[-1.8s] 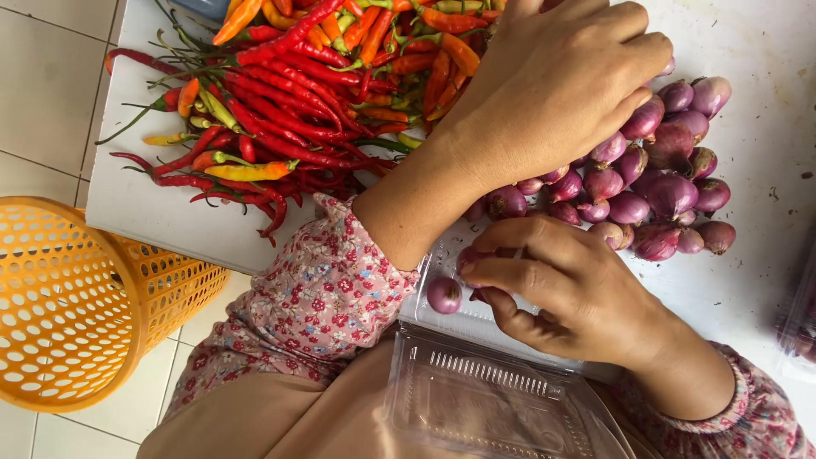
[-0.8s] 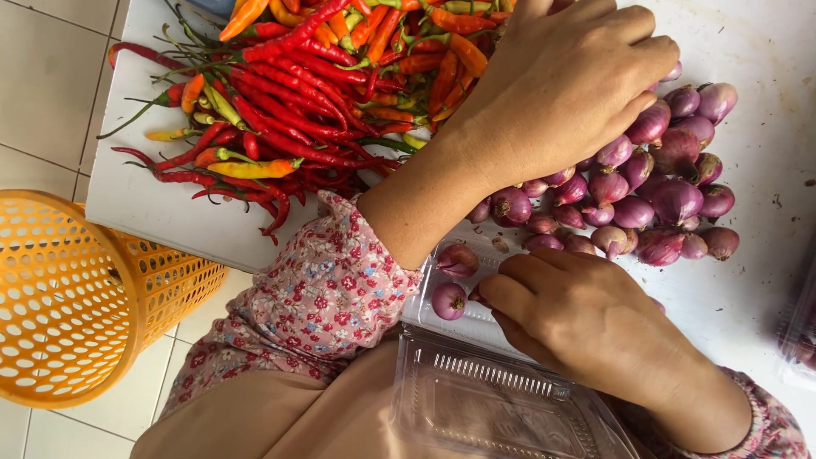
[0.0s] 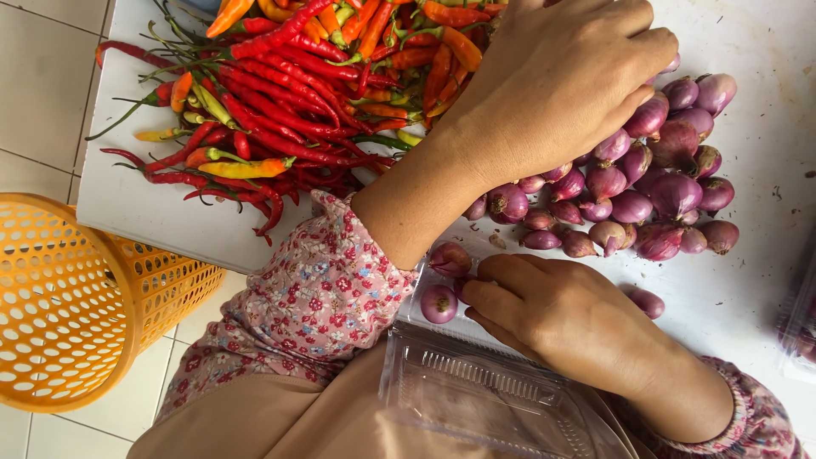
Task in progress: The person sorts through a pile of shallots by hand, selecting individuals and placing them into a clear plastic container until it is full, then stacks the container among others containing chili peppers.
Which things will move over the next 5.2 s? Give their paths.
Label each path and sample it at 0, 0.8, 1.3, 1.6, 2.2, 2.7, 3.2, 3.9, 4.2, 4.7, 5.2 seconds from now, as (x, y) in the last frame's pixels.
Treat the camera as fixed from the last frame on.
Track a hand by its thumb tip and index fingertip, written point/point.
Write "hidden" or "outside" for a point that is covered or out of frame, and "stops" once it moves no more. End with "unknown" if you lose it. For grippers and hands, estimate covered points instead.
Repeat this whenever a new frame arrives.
round dark red shallot: (506, 203) (506, 203) (508, 205) (497, 313) (485, 323) (475, 317) stops
round purple shallot: (675, 194) (675, 194) (675, 194) (675, 194) (675, 194) (675, 194) (664, 211) (650, 235) (514, 295) stops
left hand: (644, 90)/(634, 78) (624, 85)/(610, 78) (625, 86)/(615, 76) (628, 83)/(614, 77) (631, 83)/(615, 74) (632, 82)/(620, 73) (610, 71)/(612, 83) (605, 104)/(633, 83) (620, 114)/(642, 80) (621, 115)/(636, 82) (610, 134)/(613, 105)
right hand: (482, 308)/(469, 292) (495, 216)/(507, 187) (500, 219)/(515, 186) (491, 332)/(481, 311) (498, 346)/(477, 328) (477, 339)/(472, 319) (590, 219)/(612, 213) (629, 249)/(676, 234) (517, 327)/(511, 294) (521, 323)/(500, 289) (692, 178)/(713, 140)

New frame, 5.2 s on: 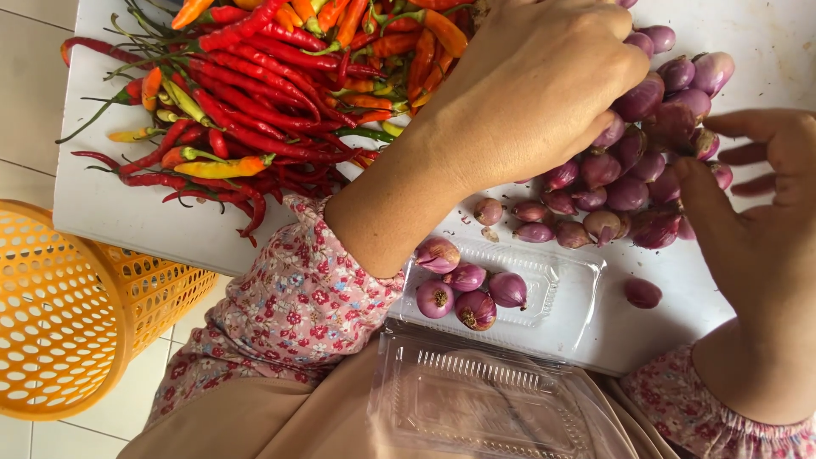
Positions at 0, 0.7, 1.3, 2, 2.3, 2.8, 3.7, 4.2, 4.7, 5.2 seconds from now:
large pointed reddish-brown shallot: (671, 125) (688, 140) (545, 290) (555, 326) stops
glossy purple shallot: (640, 96) (640, 96) (640, 96) (619, 166) (627, 183) (520, 332) stops
small oval pink shallot: (641, 293) (641, 293) (641, 293) (641, 293) (641, 293) (642, 294) (644, 294) (649, 294) (654, 294) (520, 266)
left hand: (607, 120)/(610, 88) (594, 115)/(606, 110) (609, 133)/(637, 93) (619, 175)/(636, 142) (654, 201)/(668, 143) (690, 242)/(614, 145) (666, 185)/(625, 142) (668, 176)/(624, 137) (639, 176)/(616, 141) (632, 166)/(615, 137)
right hand: (693, 163)/(715, 123) (670, 164)/(717, 102) (546, 316)/(533, 298) (641, 303)/(701, 277) (625, 224)/(688, 169) (538, 373)/(518, 344) (639, 306)/(635, 294) (613, 317)/(609, 289) (654, 292)/(643, 293) (683, 306)/(687, 279)

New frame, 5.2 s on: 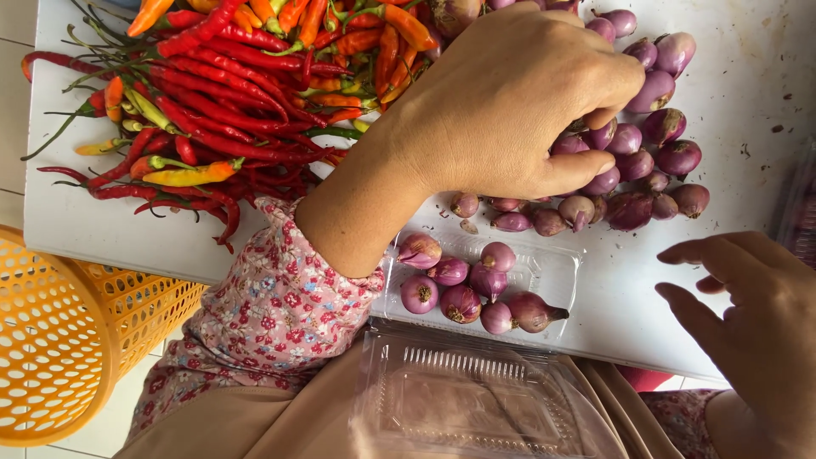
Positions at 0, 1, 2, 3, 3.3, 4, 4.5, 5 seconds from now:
small oval pink shallot: (497, 256) (497, 256) (497, 256) (497, 256) (478, 266) (473, 254) stops
small brownish-red shallot: (690, 199) (690, 210) (544, 270) stops
slender purple shallot: hidden hidden hidden hidden hidden hidden (581, 147) (502, 263)
left hand: (597, 149)/(578, 122) (589, 132)/(578, 121) (581, 96)/(575, 112) (582, 110)/(577, 110) (576, 110)/(571, 110) (578, 104)/(570, 111) (526, 121)/(522, 144) (506, 134)/(531, 140)
right hand: (663, 286)/(666, 260) (678, 236)/(712, 197) (610, 163)/(612, 136) (487, 286)/(491, 236) (486, 284)/(471, 259) (480, 277)/(482, 248) (594, 141)/(647, 122) (521, 285)/(505, 265)

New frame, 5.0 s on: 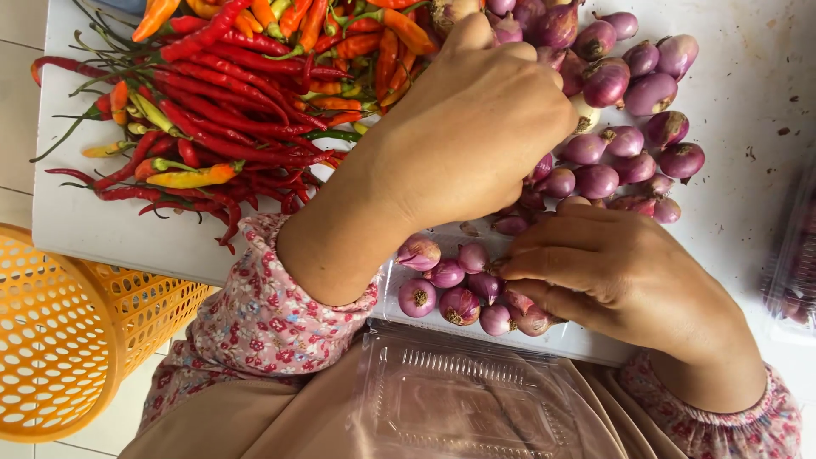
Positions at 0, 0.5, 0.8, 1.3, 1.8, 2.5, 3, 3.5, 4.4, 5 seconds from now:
slender purple shallot: (500, 268) (505, 262) (502, 262) (509, 265) (566, 263) (504, 260) hidden hidden hidden (505, 265)
left hand: (504, 138)/(529, 144) (508, 206)/(521, 203) (497, 212)/(502, 203) (488, 202)/(502, 202) (512, 248)/(524, 235) (488, 196)/(506, 207) (507, 201)/(512, 211) (510, 199)/(518, 211) (517, 232)/(523, 233) (538, 227)/(519, 229)
right hand: (518, 290)/(503, 270) (522, 269)/(523, 263) (526, 268)/(508, 249) (527, 275)/(509, 261) (581, 282)/(567, 260) (534, 277)/(520, 264) (511, 276)/(499, 261) (516, 284)/(502, 271) (520, 313)/(529, 276) (523, 315)/(543, 256)

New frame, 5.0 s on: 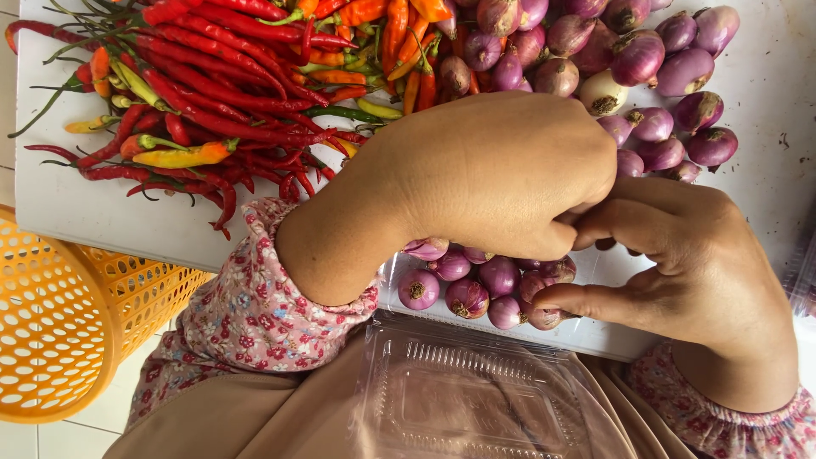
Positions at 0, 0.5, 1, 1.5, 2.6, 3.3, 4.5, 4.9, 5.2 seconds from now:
left hand: (562, 219)/(540, 221) (516, 196)/(511, 209) (540, 186)/(534, 209) (541, 195)/(545, 202) (535, 222)/(548, 195) (534, 210)/(529, 202) (477, 222)/(479, 209) (477, 225)/(480, 209) (480, 226)/(487, 209)
right hand: (542, 312)/(566, 251) (536, 274)/(548, 253) (529, 267)/(518, 247) (539, 266)/(516, 245) (551, 255)/(543, 237) (540, 262)/(533, 247) (547, 270)/(521, 243) (546, 266)/(522, 241) (539, 256)/(547, 241)

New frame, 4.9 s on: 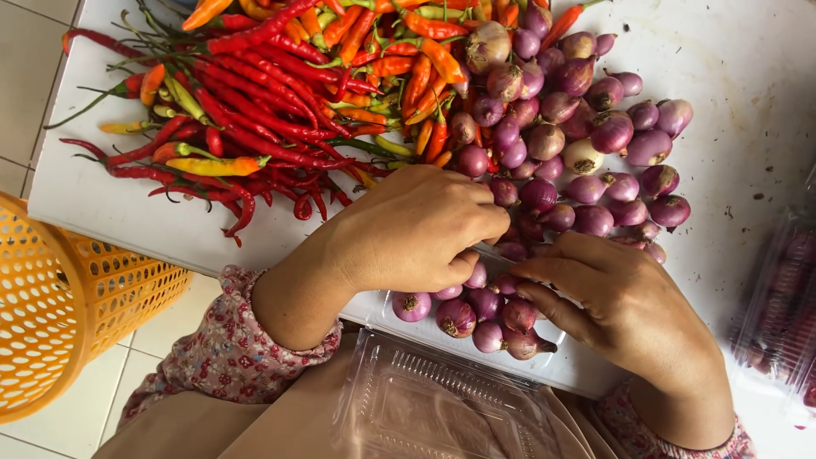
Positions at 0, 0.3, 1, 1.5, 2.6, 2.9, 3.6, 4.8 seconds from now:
left hand: (469, 254)/(473, 240) (471, 255)/(479, 240) (468, 254)/(479, 242) (469, 254)/(477, 243) (451, 245)/(448, 246) (451, 245)/(445, 249) (443, 241)/(434, 248) (435, 251)/(427, 253)
right hand: (527, 295)/(508, 271) (521, 286)/(529, 273) (636, 205)/(628, 184) (595, 266)/(600, 242) (492, 285)/(482, 262) (460, 296)/(475, 254) (464, 286)/(473, 268) (458, 299)/(473, 250)

